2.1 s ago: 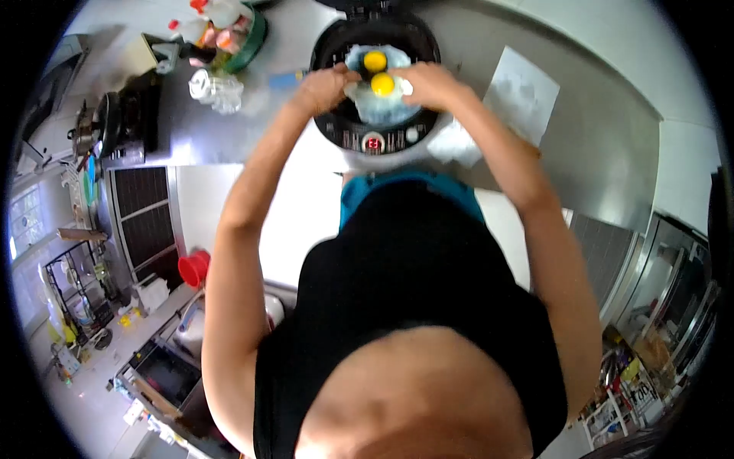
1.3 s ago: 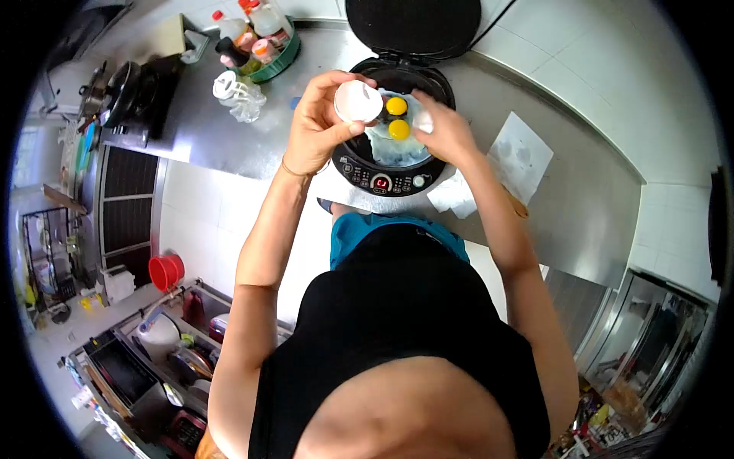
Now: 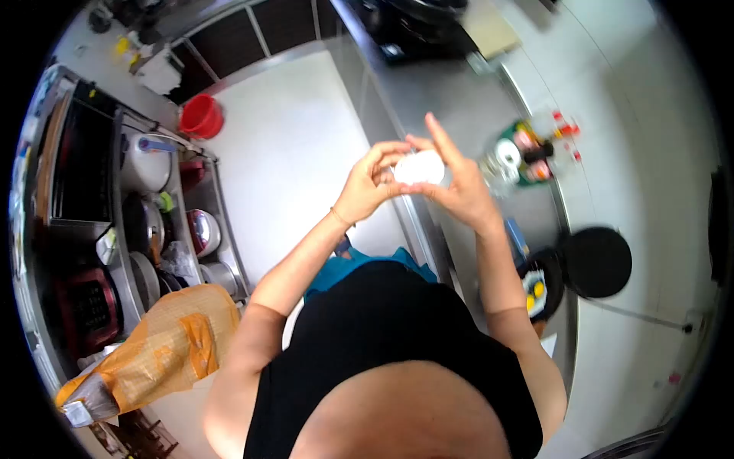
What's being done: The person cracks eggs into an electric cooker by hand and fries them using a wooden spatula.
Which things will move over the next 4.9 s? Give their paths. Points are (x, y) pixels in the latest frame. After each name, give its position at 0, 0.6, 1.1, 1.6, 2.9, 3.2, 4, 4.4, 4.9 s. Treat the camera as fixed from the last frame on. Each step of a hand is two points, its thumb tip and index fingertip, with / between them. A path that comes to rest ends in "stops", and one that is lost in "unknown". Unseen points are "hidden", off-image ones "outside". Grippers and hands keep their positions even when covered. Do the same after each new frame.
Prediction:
white eggshell: (419, 169) (285, 68) (261, 11) outside outside outside outside outside hidden
left hand: (409, 186)/(407, 148) (273, 61)/(268, 57) outside/(252, 1) outside outside outside outside outside outside
right hand: (412, 185)/(431, 115) (275, 58)/(279, 42) outside outside outside outside outside outside outside

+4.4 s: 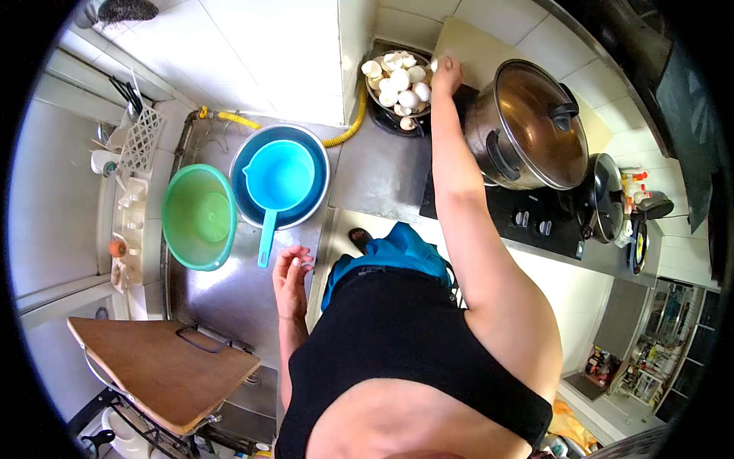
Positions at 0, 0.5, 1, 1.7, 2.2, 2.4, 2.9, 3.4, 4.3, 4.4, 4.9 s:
left hand: (298, 258)/(299, 247) (280, 269)/(280, 259) (298, 257)/(301, 244) (527, 394)/(574, 344) (602, 333)/(601, 339) (612, 332)/(606, 337) (655, 311)/(653, 317) (651, 324)/(655, 316) (643, 292)/(644, 290) (645, 292)/(645, 289) (639, 275)/(639, 272)
right hand: (437, 57)/(445, 57) (412, 32)/(418, 42) (438, 64)/(379, 49) (602, 350)/(596, 344) (605, 362)/(604, 355) (606, 359)/(616, 347) (650, 322)/(656, 313) (649, 315)/(649, 304) (641, 277)/(642, 272) (640, 270)/(641, 264) (635, 274)/(635, 273)

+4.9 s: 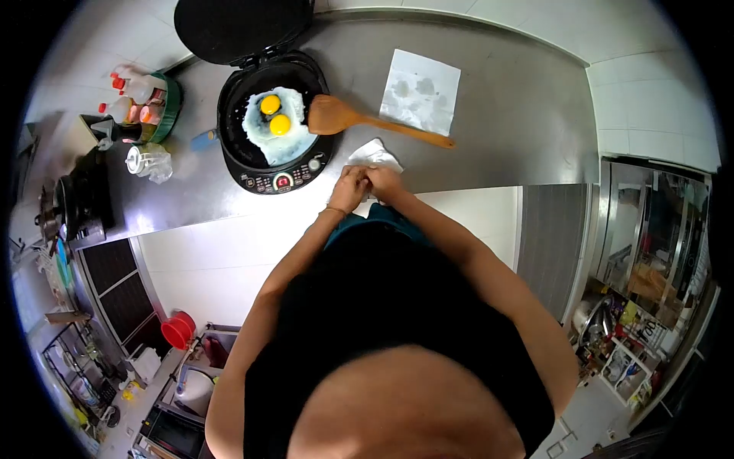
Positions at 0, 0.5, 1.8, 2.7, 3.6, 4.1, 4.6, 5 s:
wooden spatula: (373, 122) (373, 122) (362, 89) (257, 96) (261, 106) (268, 114) (265, 109) (260, 110)
left hand: (364, 180)/(366, 169) (388, 172)/(378, 166) (368, 203)/(366, 178) (257, 252)/(256, 238) (250, 258)/(250, 244) (251, 260)/(250, 246) unknown
right hand: (363, 179)/(366, 175) (392, 177)/(391, 172) (410, 129)/(404, 124) (309, 89)/(287, 84) (307, 103)/(287, 98) (315, 111)/(293, 106) (311, 104)/(288, 101) (304, 106)/(282, 101)

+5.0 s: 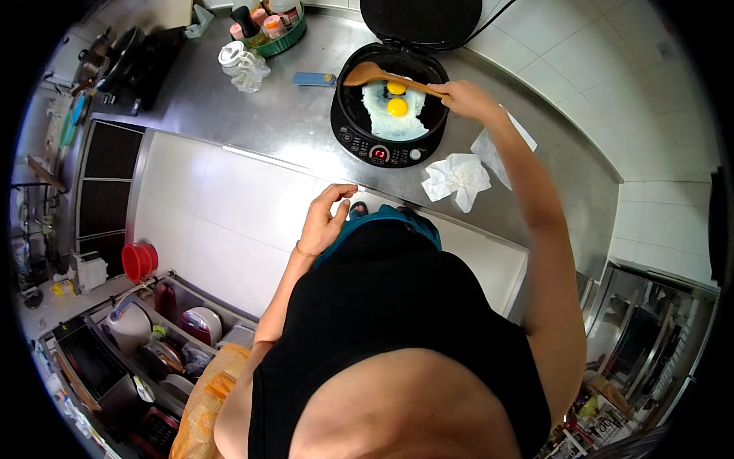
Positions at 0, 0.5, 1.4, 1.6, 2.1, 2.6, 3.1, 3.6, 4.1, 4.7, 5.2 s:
wooden spatula: (405, 81) (417, 78) (419, 81) (417, 82) (414, 79) (419, 87) (481, 96) (501, 112) (498, 94) (497, 89) (489, 82)
left hand: (346, 202)/(356, 189) (344, 200)/(353, 187) (340, 199)/(350, 185) (336, 197)/(345, 184) (332, 196)/(341, 183) (333, 197)/(343, 184) (333, 195)/(342, 182) (342, 193)/(351, 180) (341, 194)/(350, 181) (352, 190)/(359, 177) (356, 187)/(364, 173)
right hand: (449, 100)/(431, 86) (459, 105)/(445, 90) (457, 109)/(445, 93) (453, 108)/(441, 94) (451, 106)/(440, 93) (455, 116)/(445, 100) (510, 117)/(501, 110) (529, 116)/(521, 120) (522, 94)/(530, 94) (521, 85)/(525, 85) (514, 81)/(518, 80)

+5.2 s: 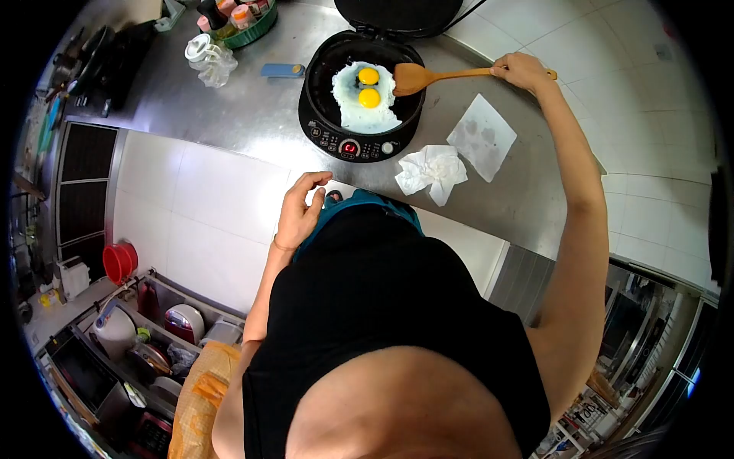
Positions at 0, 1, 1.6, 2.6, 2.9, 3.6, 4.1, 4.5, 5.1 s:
wooden spatula: (468, 72) (466, 71) (462, 49) (404, 27) (402, 22) (384, 17) (374, 16) (367, 22) (357, 20)
right hand: (495, 72)/(500, 71) (493, 68)/(498, 67) (484, 45)/(495, 43) outside/(429, 1) outside outside outside (375, 6)/(384, 4) (365, 4)/(372, 2)

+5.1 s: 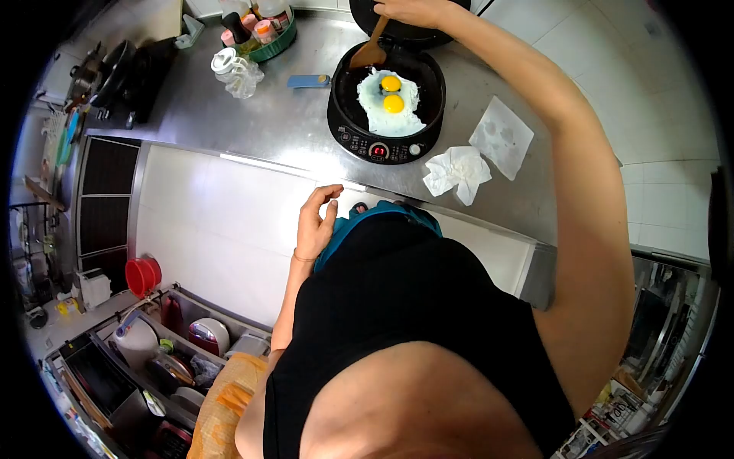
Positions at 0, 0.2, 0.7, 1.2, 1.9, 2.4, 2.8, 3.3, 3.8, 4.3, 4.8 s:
wooden spatula: (380, 26) (384, 32) (389, 26) (380, 29) (429, 50) (425, 80) (404, 81) (417, 81) stops
right hand: (386, 12)/(392, 9) (393, 16)/(399, 13) (401, 7)/(407, 7) (394, 12)/(400, 11) (486, 59)/(484, 54) (482, 122)/(469, 102) (456, 102)/(441, 90) (469, 99)/(452, 87) (471, 90)/(453, 78) stops

